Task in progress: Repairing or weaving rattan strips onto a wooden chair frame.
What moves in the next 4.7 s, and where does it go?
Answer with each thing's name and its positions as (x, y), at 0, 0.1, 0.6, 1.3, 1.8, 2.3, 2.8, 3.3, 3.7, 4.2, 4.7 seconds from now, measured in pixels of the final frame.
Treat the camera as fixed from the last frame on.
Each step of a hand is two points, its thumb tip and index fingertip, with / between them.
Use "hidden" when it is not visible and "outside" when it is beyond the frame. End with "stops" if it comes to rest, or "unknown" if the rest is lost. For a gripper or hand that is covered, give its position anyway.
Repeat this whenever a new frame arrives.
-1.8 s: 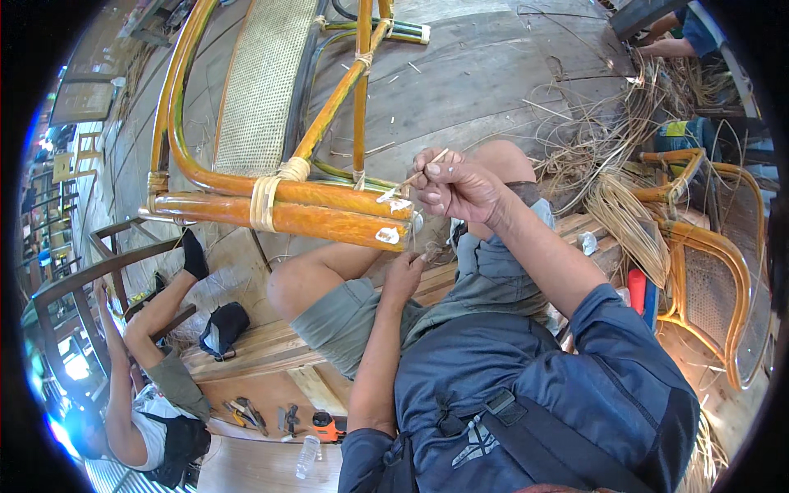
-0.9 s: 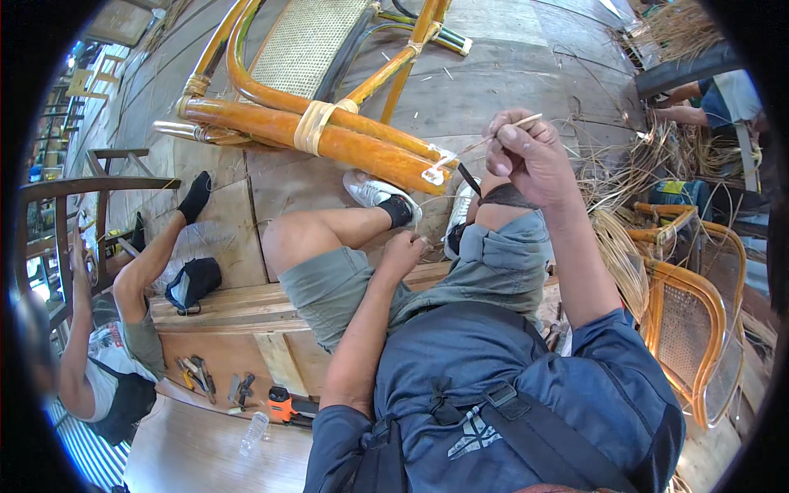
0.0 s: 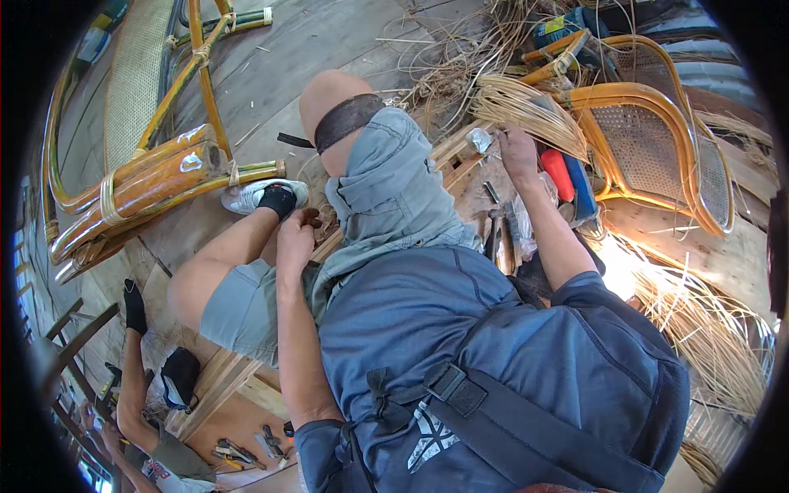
thin wooden glue stick: (494, 137) (496, 137) (441, 138) (207, 188) (205, 166) outside (496, 131) (493, 130) (504, 59) (205, 107) (225, 81)
left hand: (306, 227)/(315, 214) (308, 226)/(316, 213) (311, 219)/(314, 206) (311, 206)/(313, 193) (309, 205)/(312, 194) (305, 214)/(310, 202) (311, 221)/(314, 210) (309, 220)/(313, 213) (318, 215)/(318, 206) (305, 215)/(308, 203) (307, 214)/(311, 201)
right hand: (497, 133)/(499, 128) (494, 132)/(497, 128) (516, 79)/(513, 87) (232, 176)/(212, 186) (211, 174)/(200, 168) (395, 9)/outside (497, 130)/(496, 129) (491, 124)/(492, 124) (517, 60)/(511, 57) (216, 94)/(203, 97) (224, 57)/(215, 64)

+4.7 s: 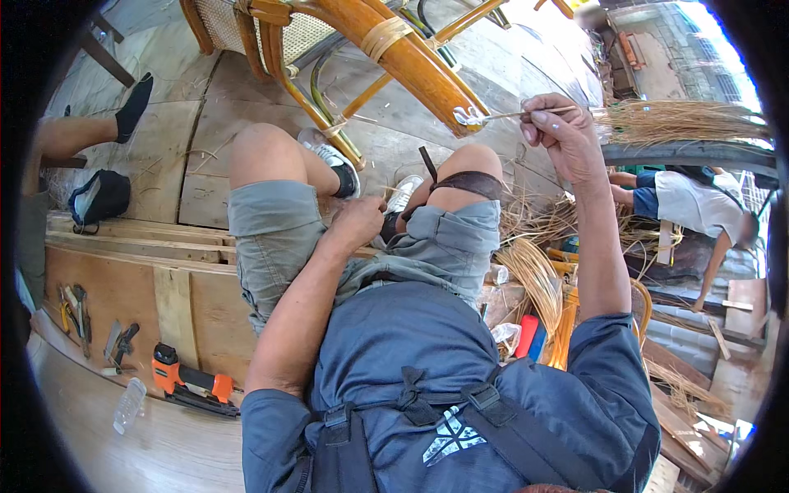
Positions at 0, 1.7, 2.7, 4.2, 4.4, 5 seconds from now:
thin wooden glue stick: (518, 115) (509, 299) hidden hidden hidden hidden
long flat rattan strip: (383, 194) (431, 182) (477, 155) (514, 131) (476, 121) (507, 218)
left hand: (375, 211)/(380, 207) (415, 195)/(419, 188) (214, 192)/(208, 194) (348, 205)/(351, 206) (371, 197)/(374, 194) (462, 237)/(458, 234)
right hand: (536, 111)/(527, 104) (515, 305)/(512, 315) (541, 157)/(541, 153) (539, 108)/(535, 102) (510, 125)/(505, 120) (512, 226)/(497, 218)

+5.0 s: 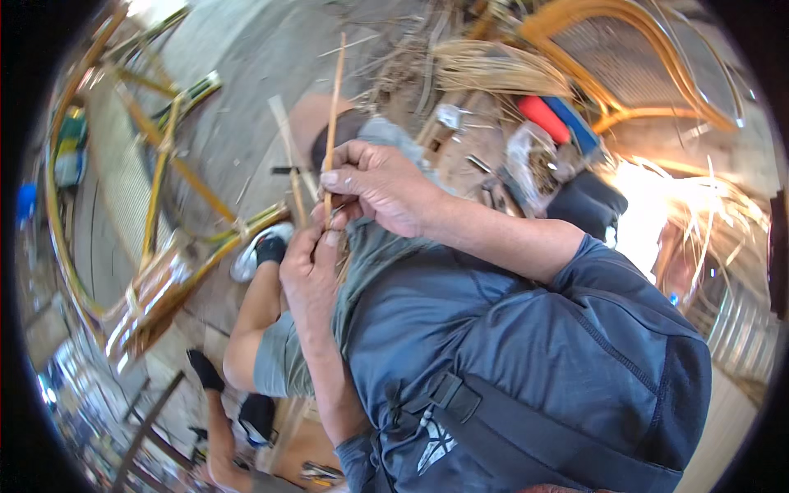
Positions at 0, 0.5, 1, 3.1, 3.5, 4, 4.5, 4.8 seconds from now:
long flat rattan strip: (330, 154) (308, 165) (301, 111) (263, 225) (297, 233) (299, 221) stops
left hand: (330, 233)/(331, 226) (317, 205)/(316, 198) (312, 160)/(309, 152) (313, 319)/(312, 314) (150, 387)/(137, 377) (110, 365)/(110, 328) (98, 383)/(91, 343) (105, 378)/(97, 341)
right hand: (332, 168)/(326, 171) (518, 225)/(521, 222) (511, 246)/(515, 240) (326, 240)/(318, 238) (309, 292)/(305, 289) (301, 261)/(302, 256) (298, 258)/(294, 256) (295, 258)/(289, 255)

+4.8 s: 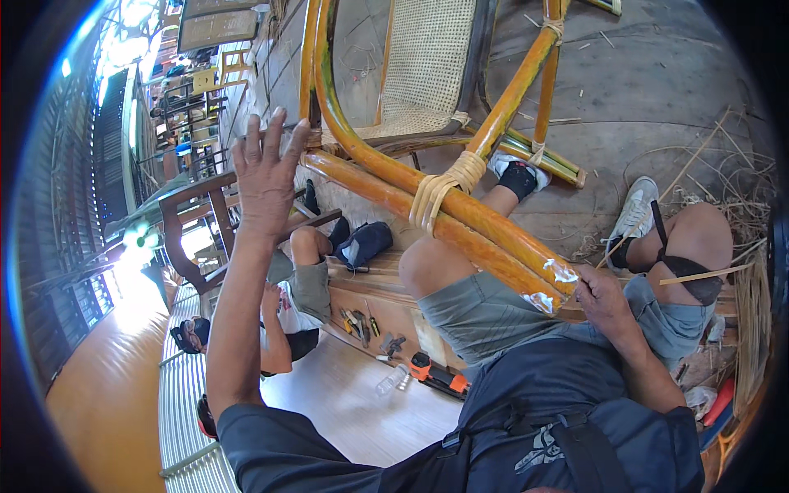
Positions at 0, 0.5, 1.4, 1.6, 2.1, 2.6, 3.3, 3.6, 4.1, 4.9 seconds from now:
orange rattan chair with woven cane seat: (425, 86) (411, 83) (416, 8) (427, 6) (425, 24) (552, 47) (440, 230) stops
long flat rattan strip: (604, 259) (636, 231) hidden hidden hidden (655, 132) (409, 371) (434, 360) (472, 347) (490, 350)
left hand: (276, 163)/(300, 126) (304, 144)/(302, 131) (389, 208)/(418, 171) (403, 207)/(428, 179) (392, 225)/(417, 195) (382, 204)/(410, 185) (404, 376)/(419, 357) (428, 347)/(437, 342) (483, 317)/(492, 317) (481, 319)/(499, 319)
right hand: (572, 284)/(569, 271) (591, 255)/(585, 258) unknown

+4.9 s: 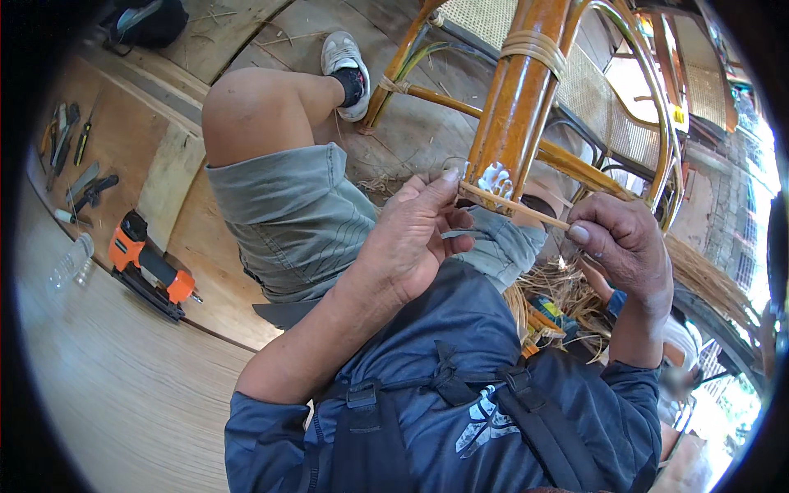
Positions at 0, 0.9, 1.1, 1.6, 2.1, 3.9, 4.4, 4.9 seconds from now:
long flat rattan strip: (524, 211) (483, 189) (492, 192) (498, 196) (449, 185) (472, 155) (430, 149) (422, 152)
left hand: (445, 172)/(461, 185) (425, 164)/(439, 161) (414, 158)/(431, 154) (415, 151)/(429, 148) (427, 165)/(437, 160) (411, 175)/(430, 164) (436, 176)/(455, 174) (449, 186)/(464, 174)
right hand: (572, 230)/(574, 232) (532, 208)/(525, 207) (552, 221)/(542, 222) (558, 228)/(551, 226) (479, 189)/(469, 190) (372, 143)/(350, 125) (551, 124)/(536, 115) (408, 152)/(394, 127)

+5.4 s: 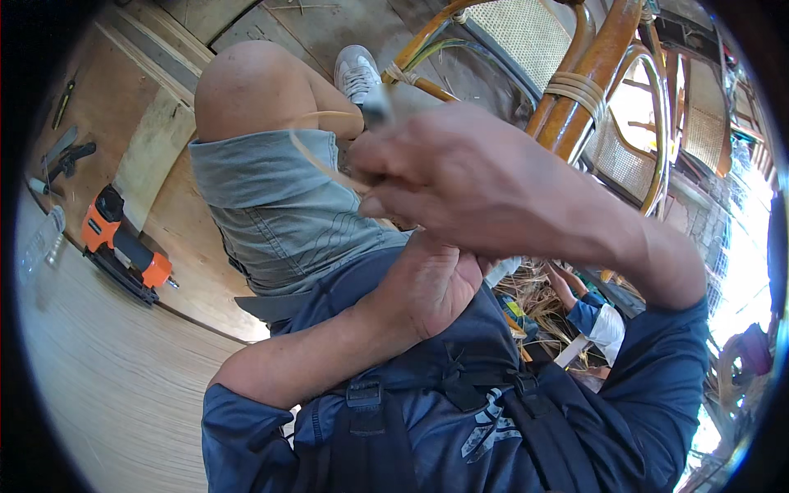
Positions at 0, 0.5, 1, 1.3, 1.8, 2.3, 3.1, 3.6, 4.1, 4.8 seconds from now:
long flat rattan strip: (327, 169) (503, 138) (499, 189) (536, 142) (552, 162) (551, 247) (476, 213) (473, 207) (465, 197) (428, 176)
left hand: (478, 214)/(489, 198) (481, 214)/(491, 192) (484, 214)/(495, 202) (524, 244)/(499, 198) (516, 226)/(486, 190) (485, 204)/(455, 180) (484, 214)/(436, 167) (460, 204)/(422, 170) (452, 197)/(421, 175) (486, 234)/(464, 194)
right hand: (385, 194)/(388, 165) (572, 230)/(544, 218) (582, 269)/(559, 256) (604, 264)/(573, 260) (596, 250)/(566, 248) (535, 262)/(525, 261) (489, 222)/(477, 213) (427, 162)/(401, 157) (389, 153)/(365, 157) (463, 147)/(447, 131)

